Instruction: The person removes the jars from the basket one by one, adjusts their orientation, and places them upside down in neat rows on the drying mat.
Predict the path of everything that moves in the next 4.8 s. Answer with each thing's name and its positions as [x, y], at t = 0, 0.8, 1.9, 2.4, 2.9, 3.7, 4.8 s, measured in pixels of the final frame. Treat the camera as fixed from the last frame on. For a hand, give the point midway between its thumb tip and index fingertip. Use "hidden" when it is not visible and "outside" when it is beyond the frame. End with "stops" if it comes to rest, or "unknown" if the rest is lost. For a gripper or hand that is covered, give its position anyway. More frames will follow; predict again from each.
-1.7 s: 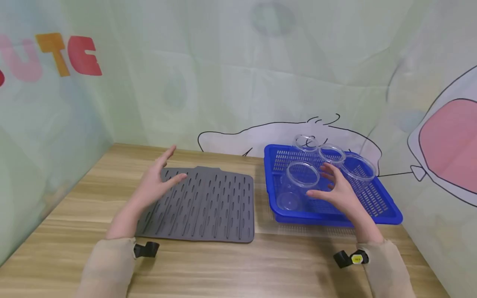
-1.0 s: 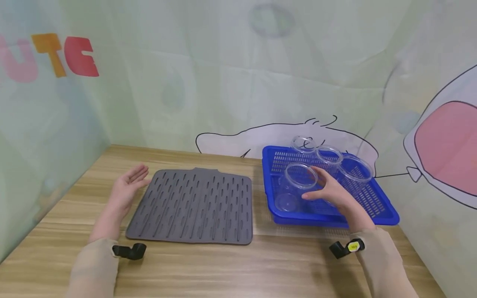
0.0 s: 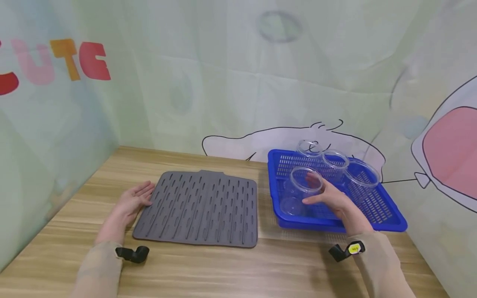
wide clear plastic jar: [300, 192] [302, 183] [266, 142] [236, 155] [218, 172] [213, 179] [211, 165]
left hand: [143, 191] [144, 191] [151, 166] [168, 162] [181, 168] [183, 172] [181, 165]
right hand: [294, 186] [296, 176] [258, 140] [219, 153] [197, 171] [198, 169] [228, 165]

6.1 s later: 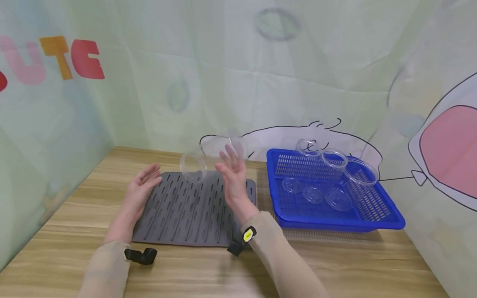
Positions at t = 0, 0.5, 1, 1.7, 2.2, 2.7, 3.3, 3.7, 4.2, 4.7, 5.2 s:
wide clear plastic jar: [212, 159] [198, 158] [181, 164] [175, 172] stops
left hand: [152, 169] [144, 181] [143, 188] stops
right hand: [218, 152] [195, 152] [177, 157] [171, 164] [170, 163] [174, 163] [201, 146] [245, 136] [321, 141] [361, 155] [359, 174]

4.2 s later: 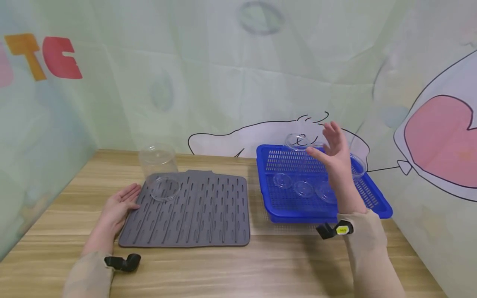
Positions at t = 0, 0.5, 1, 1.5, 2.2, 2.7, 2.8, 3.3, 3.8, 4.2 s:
large clear plastic jar: [339, 178] [339, 178] [339, 178] [340, 178] [339, 177] [340, 175] [342, 174] [354, 162] [367, 141] [353, 118]
right hand: [309, 135] [349, 148] [348, 167] [338, 175] [334, 170] [336, 167] [338, 165] [353, 151] [363, 129] [347, 114]

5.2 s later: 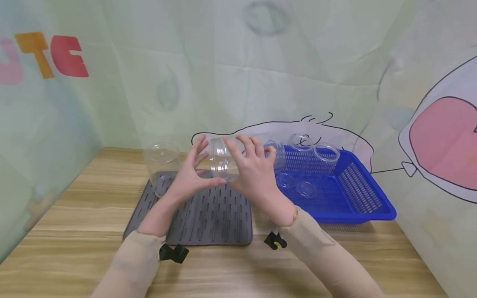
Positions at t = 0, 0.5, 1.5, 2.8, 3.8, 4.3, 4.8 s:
large clear plastic jar: hidden [243, 163] [232, 153] [240, 154] [213, 157] [207, 165] [204, 170]

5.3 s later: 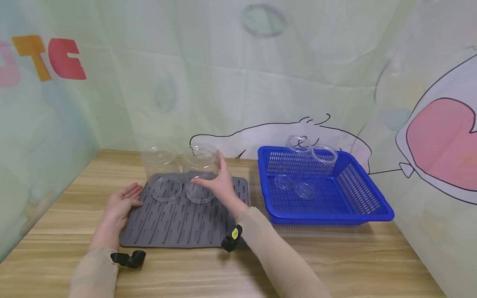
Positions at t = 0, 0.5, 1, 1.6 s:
right hand: [198, 163] [199, 163] [205, 155] [246, 134]

